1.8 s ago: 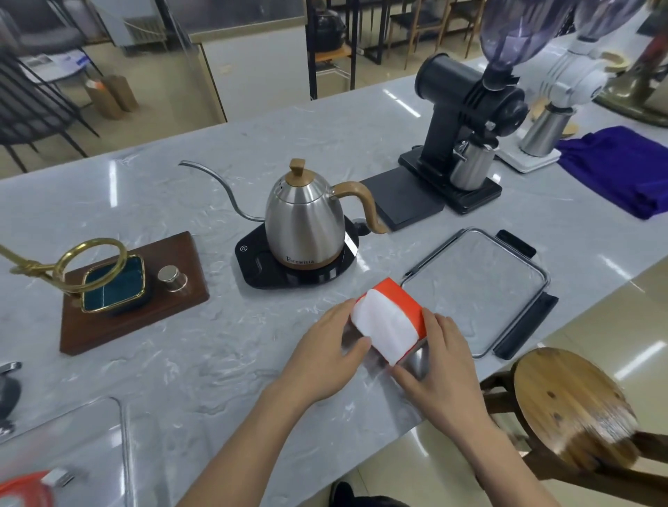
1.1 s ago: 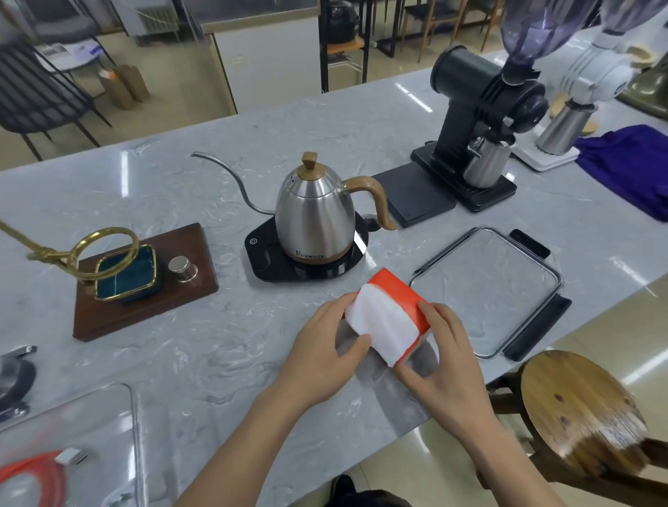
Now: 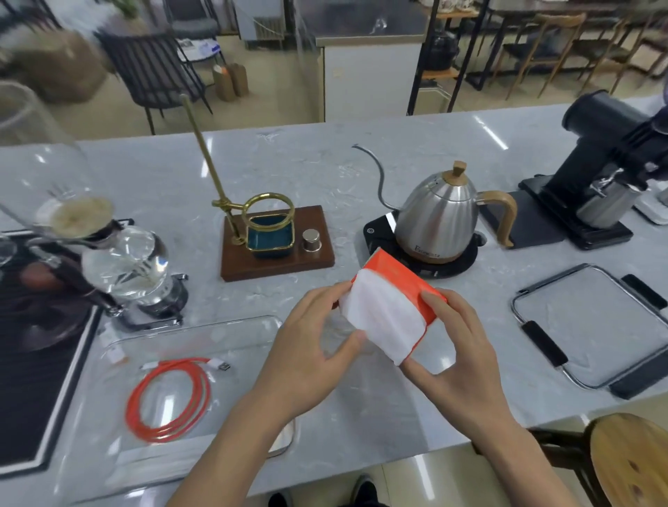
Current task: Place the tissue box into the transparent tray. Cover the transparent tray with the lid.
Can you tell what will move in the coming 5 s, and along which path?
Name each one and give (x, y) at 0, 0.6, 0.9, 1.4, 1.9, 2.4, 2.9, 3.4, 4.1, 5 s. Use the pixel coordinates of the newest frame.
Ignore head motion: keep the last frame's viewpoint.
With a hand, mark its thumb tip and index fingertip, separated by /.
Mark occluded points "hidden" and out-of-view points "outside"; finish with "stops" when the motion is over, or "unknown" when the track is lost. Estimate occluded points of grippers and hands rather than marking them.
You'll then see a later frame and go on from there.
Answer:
orange and white tissue box: (390, 305) (265, 305) (227, 325) (225, 356) (239, 362) (243, 366) stops
left hand: (362, 332)/(354, 281) (190, 312)/(202, 289) (162, 341)/(166, 326) (175, 370)/(171, 365) (196, 378)/(195, 366) (204, 389)/(203, 379) (206, 387)/(201, 387) (203, 359)/(187, 369) (410, 342)/(404, 296) (571, 391)/(577, 334)
right hand: (399, 354)/(422, 290) (284, 354)/(289, 279) (246, 370)/(233, 294) (250, 389)/(216, 324) (265, 387)/(232, 325) (274, 381)/(237, 343) (287, 383)/(258, 386) (261, 361)/(245, 343) (455, 366)/(471, 313) (598, 410)/(618, 349)

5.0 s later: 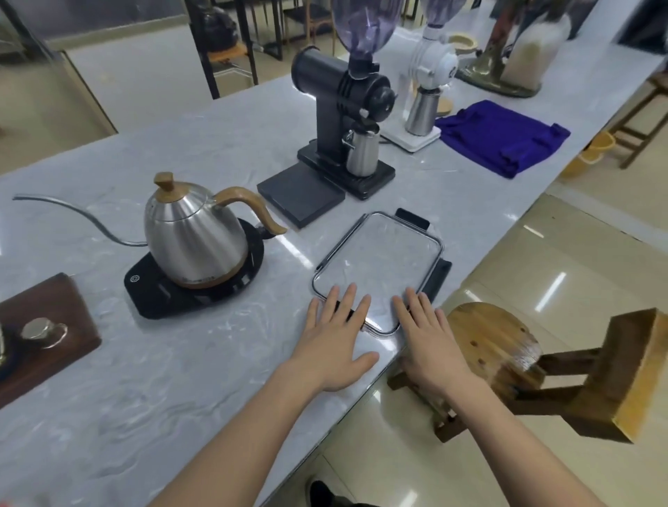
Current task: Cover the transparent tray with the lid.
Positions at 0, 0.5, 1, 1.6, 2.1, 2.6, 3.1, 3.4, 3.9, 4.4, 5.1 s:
clear lid with black clips: (380, 270) (384, 292) (384, 308) (341, 329) (258, 367) (157, 440) outside outside outside outside outside
left hand: (375, 349)/(365, 291) (362, 362)/(361, 328) (337, 375)/(333, 337) (216, 400)/(239, 379) outside outside outside outside outside outside outside
right hand: (406, 347)/(399, 288) (419, 343)/(402, 328) (409, 343)/(386, 340) (312, 365)/(284, 365) (255, 391)/(312, 331) outside/(126, 456) outside outside outside outside outside

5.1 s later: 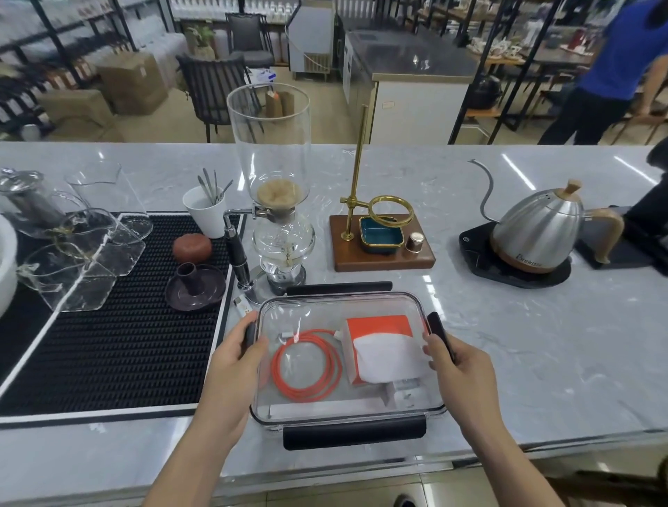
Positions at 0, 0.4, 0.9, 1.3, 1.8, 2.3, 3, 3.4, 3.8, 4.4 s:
left hand: (264, 339)/(261, 309) (267, 342)/(265, 310) (266, 342)/(266, 310) (267, 338)/(272, 317) (267, 343)/(269, 316) (270, 344)/(240, 311) (273, 351)/(246, 342) (272, 353)/(245, 343) (273, 351)/(247, 341) (280, 347)/(263, 336)
right hand: (431, 336)/(435, 353) (430, 338)/(435, 359) (434, 338)/(424, 353) (437, 339)/(423, 351) (436, 341)/(425, 354) (434, 344)/(445, 310) (430, 346)/(449, 328) (430, 345)/(448, 329) (432, 343)/(443, 326) (428, 345)/(431, 322)

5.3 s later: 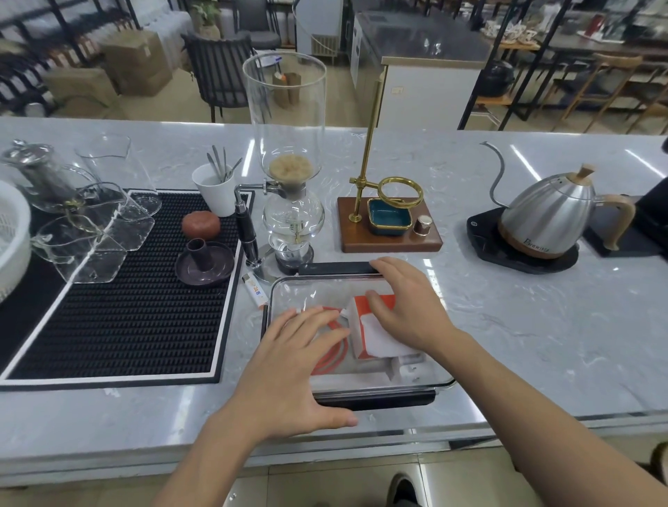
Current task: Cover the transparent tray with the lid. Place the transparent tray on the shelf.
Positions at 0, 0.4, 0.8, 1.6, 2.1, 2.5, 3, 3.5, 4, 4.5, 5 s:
clear lid with black clips: (357, 333) (357, 334) (358, 335) (357, 335) (357, 335) (356, 334) (355, 333) (359, 338) (368, 354) (294, 429) outside
transparent plastic tray: (357, 340) (357, 340) (357, 340) (357, 340) (357, 340) (357, 340) (355, 339) (358, 344) (368, 359) (296, 431) outside
left hand: (363, 421)/(351, 333) (364, 419)/(351, 334) (362, 415)/(350, 334) (360, 410)/(351, 335) (364, 409)/(334, 340) (314, 354)/(303, 322) (320, 375)/(274, 318) (309, 376)/(270, 326) (315, 412)/(265, 376) outside outside
right hand: (372, 293)/(374, 266) (363, 284)/(362, 261) (364, 282)/(361, 267) (362, 279)/(360, 278) (390, 267)/(377, 263) (433, 288)/(424, 265) (422, 347)/(438, 307) (433, 354)/(438, 311) (441, 335)/(426, 303) (378, 360)/(352, 322) (174, 488)/(148, 432)

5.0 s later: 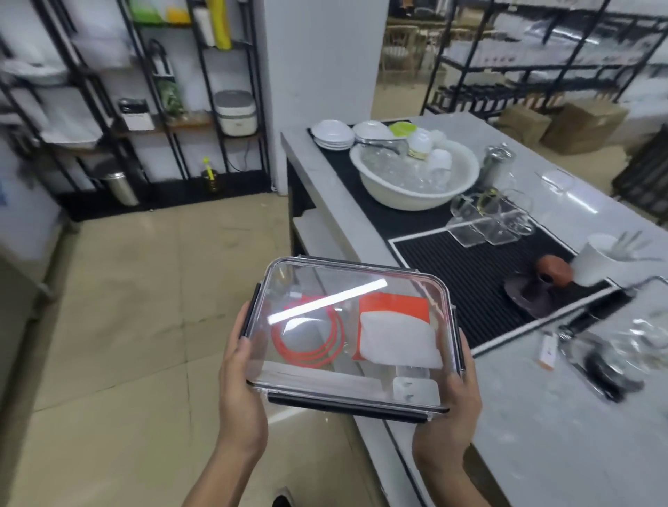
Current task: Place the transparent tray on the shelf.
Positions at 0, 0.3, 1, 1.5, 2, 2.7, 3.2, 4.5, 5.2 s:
clear lid with black clips: (354, 336) (267, 286) (197, 187) (161, 127) (84, 81) (79, 53) (75, 30) (77, 2) (81, 8)
transparent plastic tray: (354, 341) (266, 290) (197, 189) (162, 128) (84, 84) (79, 55) (76, 32) (78, 6) (81, 11)
left hand: (247, 337)/(255, 300) (163, 294)/(174, 265) (118, 194)/(113, 179) (96, 133)/(88, 127) (25, 85)/(17, 81) (32, 47)/(23, 47) (37, 24)/(30, 22) (66, 19)/(49, 2) (70, 26)/(55, 16)
right hand: (443, 365)/(452, 328) (355, 305)/(360, 270) (265, 191)/(266, 177) (218, 125)/(220, 115) (136, 79)/(142, 77) (121, 54)/(126, 50) (114, 33)/(118, 30) (92, 11)/(109, 3) (90, 11)/(113, 9)

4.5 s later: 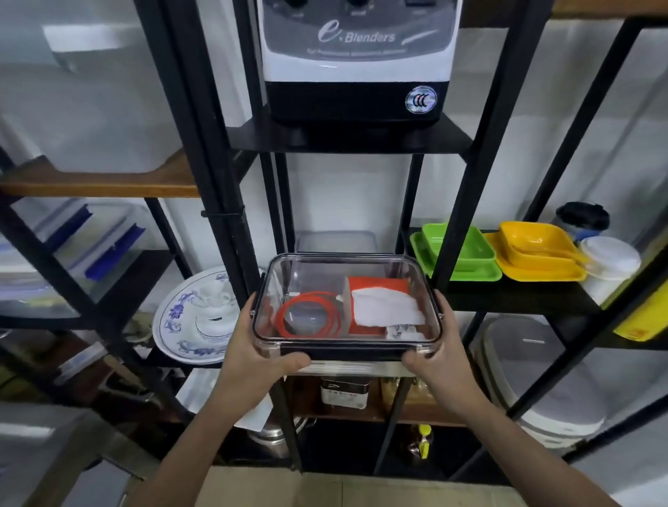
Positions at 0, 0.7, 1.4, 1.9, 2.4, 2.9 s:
clear lid with black clips: (348, 300) (344, 291) (341, 260) (338, 242) (340, 242) (332, 239)
transparent plastic tray: (348, 314) (344, 304) (340, 273) (338, 254) (340, 254) (331, 253)
left hand: (307, 365)/(277, 293) (306, 345)/(277, 299) (303, 296)/(282, 276) (301, 279)/(293, 244) (283, 288)/(292, 250) (296, 271)/(303, 262)
right hand: (391, 355)/(426, 289) (376, 337)/(425, 294) (372, 298)/(391, 271) (370, 276)/(384, 251) (374, 280)/(387, 250) (372, 279)/(389, 247)

